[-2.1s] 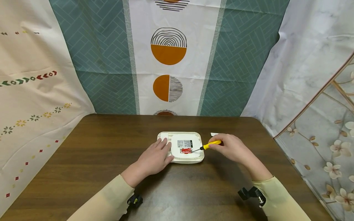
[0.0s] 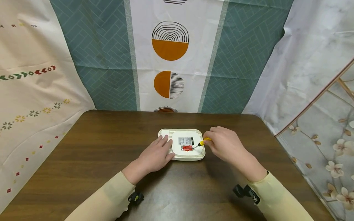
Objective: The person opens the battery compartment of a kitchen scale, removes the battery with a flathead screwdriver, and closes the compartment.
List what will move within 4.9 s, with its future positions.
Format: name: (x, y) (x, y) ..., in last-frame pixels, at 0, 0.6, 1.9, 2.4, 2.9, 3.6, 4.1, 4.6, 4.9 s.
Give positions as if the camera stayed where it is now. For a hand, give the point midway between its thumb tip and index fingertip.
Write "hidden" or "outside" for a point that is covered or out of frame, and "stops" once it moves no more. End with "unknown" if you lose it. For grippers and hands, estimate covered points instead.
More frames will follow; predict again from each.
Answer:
yellow-handled screwdriver: (203, 142) (206, 142) (209, 144) (210, 144) (212, 146) (215, 150) (221, 144) (229, 140) (233, 139)
right hand: (204, 143) (207, 142) (210, 144) (211, 144) (214, 147) (217, 154) (223, 150) (230, 148) (235, 146)

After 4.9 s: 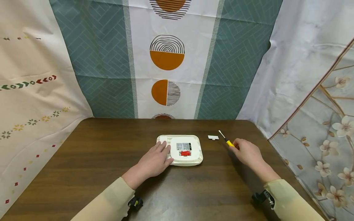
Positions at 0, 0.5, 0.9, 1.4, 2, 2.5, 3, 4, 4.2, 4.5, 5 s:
yellow-handled screwdriver: (228, 142) (236, 141) stops
right hand: (231, 150) (238, 148) (240, 147) (240, 148) (240, 148) (239, 146) (235, 138) (209, 134) (204, 135) (199, 138) (192, 145)

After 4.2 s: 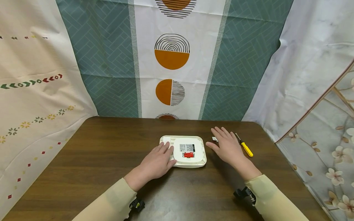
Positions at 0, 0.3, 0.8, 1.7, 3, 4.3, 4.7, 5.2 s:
red battery: (189, 153) (189, 153) (189, 153) (188, 154) (190, 154) (211, 147) (221, 149) (224, 151)
right hand: (208, 137) (203, 140) (196, 146) (191, 155) (193, 156) (212, 151) (223, 153) (227, 153)

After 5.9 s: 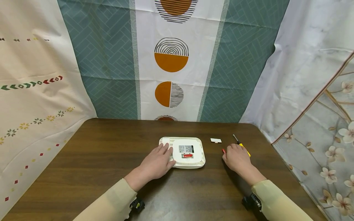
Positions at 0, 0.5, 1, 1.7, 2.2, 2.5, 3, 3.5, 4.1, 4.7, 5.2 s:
right hand: (227, 155) (227, 156) (226, 156) (225, 153) (220, 145) (213, 143) (202, 146) (193, 151) (190, 158) stops

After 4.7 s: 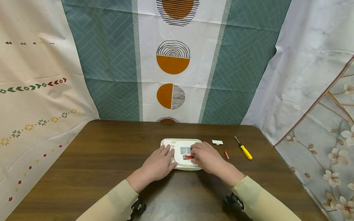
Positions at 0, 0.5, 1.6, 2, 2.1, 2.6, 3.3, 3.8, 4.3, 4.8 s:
red battery: (190, 157) (190, 157) (190, 158) (190, 159) (190, 159) (192, 157) (202, 153) (211, 149) (217, 150) (222, 151)
right hand: (191, 160) (191, 160) (191, 160) (192, 161) (192, 161) (195, 160) (205, 157) (214, 154) (221, 154) (226, 155)

